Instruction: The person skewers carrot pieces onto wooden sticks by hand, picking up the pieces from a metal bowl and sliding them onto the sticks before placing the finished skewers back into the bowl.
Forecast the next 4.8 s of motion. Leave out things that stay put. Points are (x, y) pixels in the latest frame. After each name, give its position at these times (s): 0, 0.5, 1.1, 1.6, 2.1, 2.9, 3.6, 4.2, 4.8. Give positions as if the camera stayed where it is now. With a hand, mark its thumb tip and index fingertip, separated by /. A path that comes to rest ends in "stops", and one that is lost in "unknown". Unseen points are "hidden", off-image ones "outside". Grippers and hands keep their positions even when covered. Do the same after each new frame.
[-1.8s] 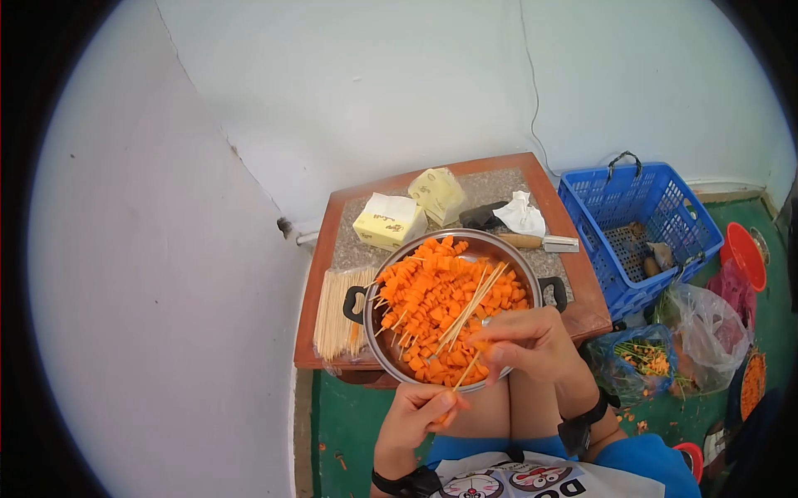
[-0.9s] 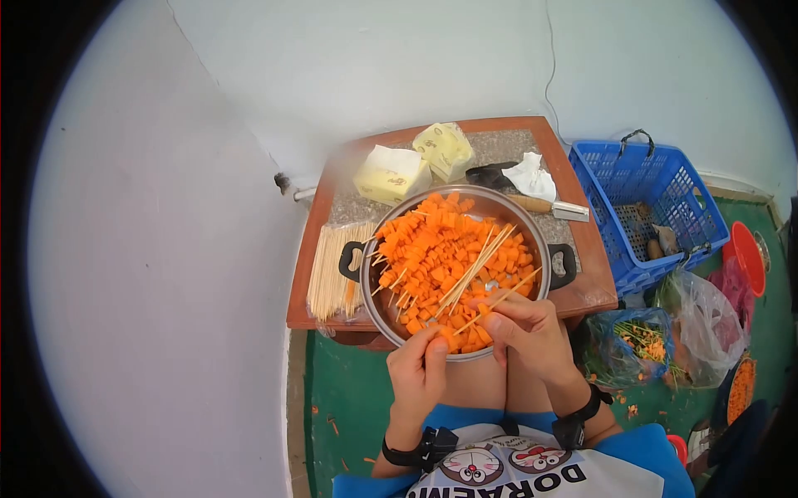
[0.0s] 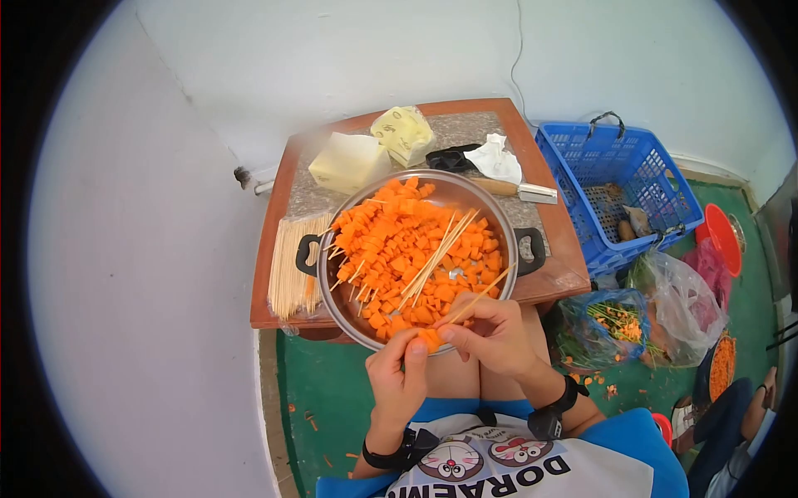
wooden skewer with carrot pieces: (446, 320) (395, 315) (390, 321) (427, 326) (431, 328) (453, 347) (444, 344) (455, 355) (450, 351)
carrot piece: (431, 337) (389, 329) (384, 338) hidden hidden hidden hidden hidden hidden
carrot piece: hidden hidden (459, 238) (477, 264) (480, 267) (498, 308) (494, 293) (507, 316) (501, 313)
left hand: (420, 340)/(421, 337) (365, 338)/(393, 329) (384, 341)/(389, 328) (414, 345)/(413, 340) (415, 346)/(415, 342) (421, 351)/(439, 373) (436, 362)/(426, 354) (447, 372)/(452, 364) (453, 361)/(450, 352)
right hand: (447, 332)/(438, 320) (438, 303)/(436, 288) (468, 239)/(462, 230) (490, 261)/(465, 258) (497, 265)/(466, 264) (506, 311)/(484, 297) (499, 300)/(483, 282) (518, 321)/(483, 308) (505, 321)/(480, 298)

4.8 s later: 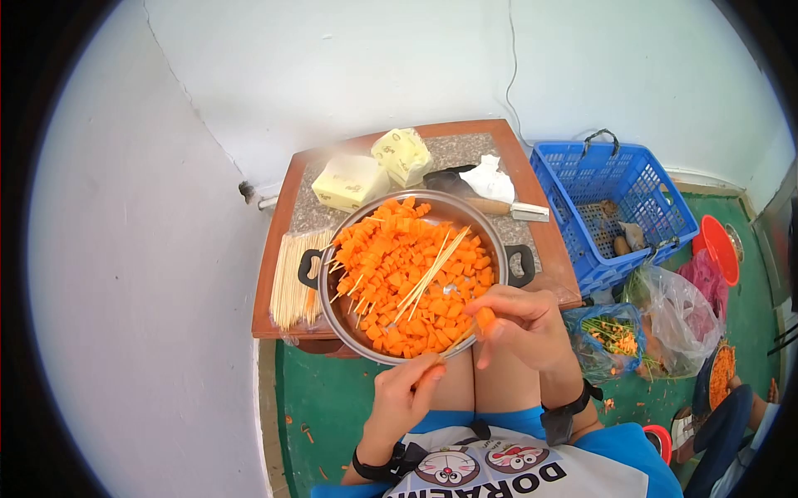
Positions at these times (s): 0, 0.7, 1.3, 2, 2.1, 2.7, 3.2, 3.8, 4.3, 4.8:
wooden skewer with carrot pieces: (441, 359) (454, 358) (445, 339) (455, 334) (457, 337) (442, 337) (396, 340) stops
carrot piece: (485, 320) (483, 315) (441, 346) (450, 340) (451, 344) (433, 352) (390, 356) stops
left hand: (443, 368)/(441, 360) (431, 365)/(442, 374) (431, 356)/(441, 354) (419, 341)/(430, 375) (419, 343)/(430, 376) (422, 353)/(443, 356) (379, 363)/(389, 343) (381, 352)/(389, 345) stops
right hand: (489, 327)/(467, 307) (486, 319)/(464, 309) (454, 346)/(435, 335) (459, 344)/(438, 332) (458, 350)/(436, 338) (445, 363)/(427, 340) (482, 250)/(480, 248) (480, 266)/(481, 260) (481, 267)/(479, 267) (470, 274)/(460, 264)

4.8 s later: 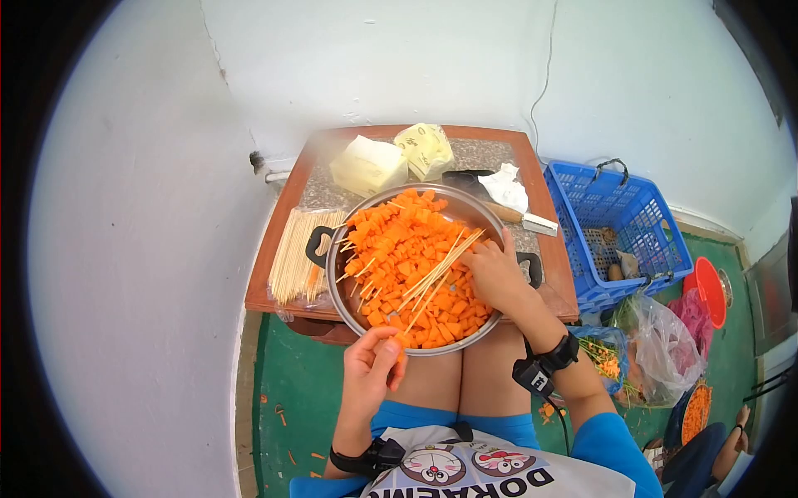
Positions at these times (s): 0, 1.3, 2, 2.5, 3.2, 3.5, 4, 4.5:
wooden skewer with carrot pieces: (411, 324) (434, 337) (433, 336) (435, 337) (436, 345) (446, 356) (452, 357) (450, 350)
carrot piece: (403, 339) (422, 347) hidden hidden hidden hidden hidden hidden
carrot piece: hidden (486, 288) (486, 288) (488, 290) (487, 305) (498, 323) (495, 317) (473, 322)
left hand: (392, 339)/(401, 335) (419, 348)/(420, 341) (424, 346)/(423, 343) (425, 348)/(424, 352) (426, 354)/(426, 359) (435, 360)/(439, 371) (436, 355)/(444, 384) (434, 347)/(443, 377)
right hand: (479, 273)/(471, 263) (502, 283)/(475, 281) (505, 282)/(475, 285) (507, 284)/(477, 285) (495, 309)/(481, 295) (504, 329)/(488, 316) (504, 315)/(483, 307) (482, 326)/(466, 314)

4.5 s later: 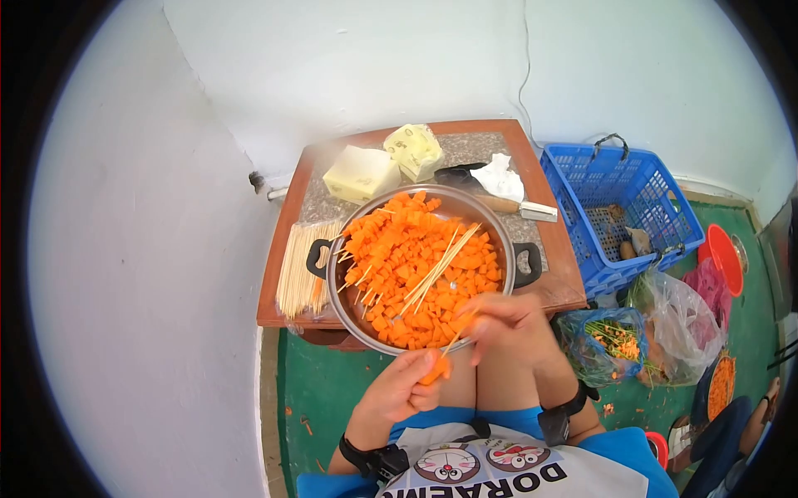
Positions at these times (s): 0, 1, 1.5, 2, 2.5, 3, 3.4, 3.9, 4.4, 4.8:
wooden skewer with carrot pieces: (446, 351) (408, 321) (378, 326) (394, 330) (426, 336) (428, 335) (433, 339) (435, 339) (437, 343) (440, 347)
carrot piece: (464, 322) (406, 332) (378, 336) (392, 341) (420, 346) (422, 346) (427, 348) stops
carrot piece: hidden hidden hidden (440, 278) (451, 275) (457, 282) (464, 285) (469, 285) (470, 298) (484, 304)
left hand: (430, 349)/(441, 379) (390, 340)/(404, 328) (368, 345)/(383, 333) (383, 346)/(394, 341) (415, 353)/(422, 348) (418, 350)/(424, 351) (422, 353)/(429, 350) (423, 353)/(433, 350) (426, 354)/(435, 350) (435, 358)/(422, 343)
right hand: (472, 325)/(457, 314) (487, 277)/(483, 267) (469, 296)/(463, 289) (448, 286)/(451, 276) (463, 285)/(454, 265) (471, 278)/(453, 270) (476, 277)/(449, 280) (481, 283)/(456, 277) (472, 310)/(464, 285) (484, 302)/(470, 292)

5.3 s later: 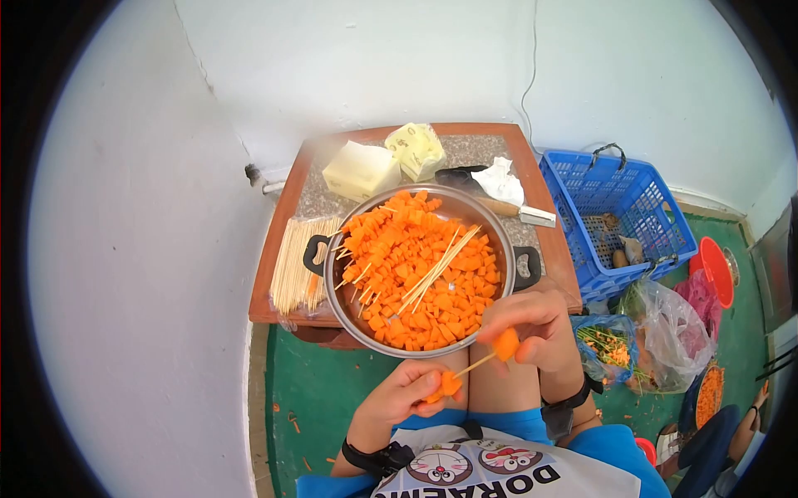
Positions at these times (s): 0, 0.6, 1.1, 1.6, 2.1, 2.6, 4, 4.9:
wooden skewer with carrot pieces: (458, 375) (444, 352) (449, 373) (455, 355) (444, 347) (449, 346) (368, 315) (381, 324)
carrot piece: (451, 380) (436, 356) (443, 380) (449, 362) (437, 350) (443, 352) hidden hidden
carrot piece: (505, 345) (490, 323) (488, 341) (499, 321) (495, 322) (496, 314) (368, 314) (379, 324)
left hand: (435, 370)/(458, 395) (430, 365)/(433, 360) (426, 367)/(447, 403) (438, 365)/(452, 367) (442, 357)/(429, 341) (438, 355)/(452, 360) (371, 335)/(391, 319) (380, 342)/(389, 326)
right hand: (512, 358)/(486, 336) (492, 334)/(477, 312) (479, 351)/(467, 331) (494, 342)/(474, 305) (503, 337)/(475, 306) (506, 325)/(480, 309) (473, 286)/(471, 278) (468, 292)/(473, 290)

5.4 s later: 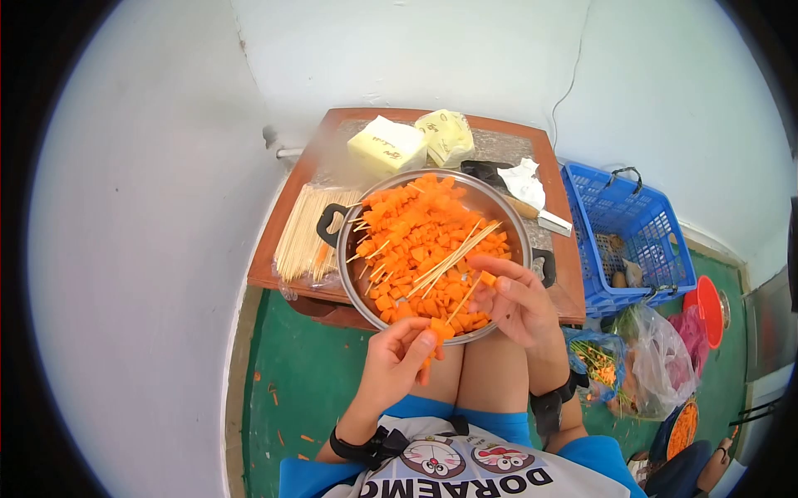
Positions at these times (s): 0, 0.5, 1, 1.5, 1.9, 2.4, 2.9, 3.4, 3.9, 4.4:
wooden skewer with carrot pieces: (444, 326) (450, 329) (449, 333) (456, 335) (453, 339) (460, 352) (457, 356) (461, 355) (456, 327) (413, 310)
carrot piece: (441, 327) (446, 331) (445, 335) (452, 337) (449, 340) (454, 354) (452, 358) (459, 356) hidden hidden
carrot piece: (487, 278) (489, 281) (493, 284) (502, 291) (503, 296) (512, 317) (506, 328) (505, 321) (462, 322) (412, 303)
left hand: (431, 333)/(435, 326) (434, 334)/(442, 329) (432, 336)/(442, 334) (443, 341)/(445, 331) (443, 349)/(438, 332) (443, 355)/(450, 346) (439, 355)/(453, 354) (445, 357)/(462, 356) (449, 336)/(445, 323) (402, 317)/(415, 307)
right hand: (503, 276)/(476, 259) (507, 276)/(476, 273) (506, 289)/(486, 272) (507, 300)/(498, 271) (506, 308)/(498, 279) (515, 324)/(496, 310) (505, 336)/(487, 316) (504, 330)/(484, 318) (468, 331)/(452, 308) (512, 257)/(511, 240)

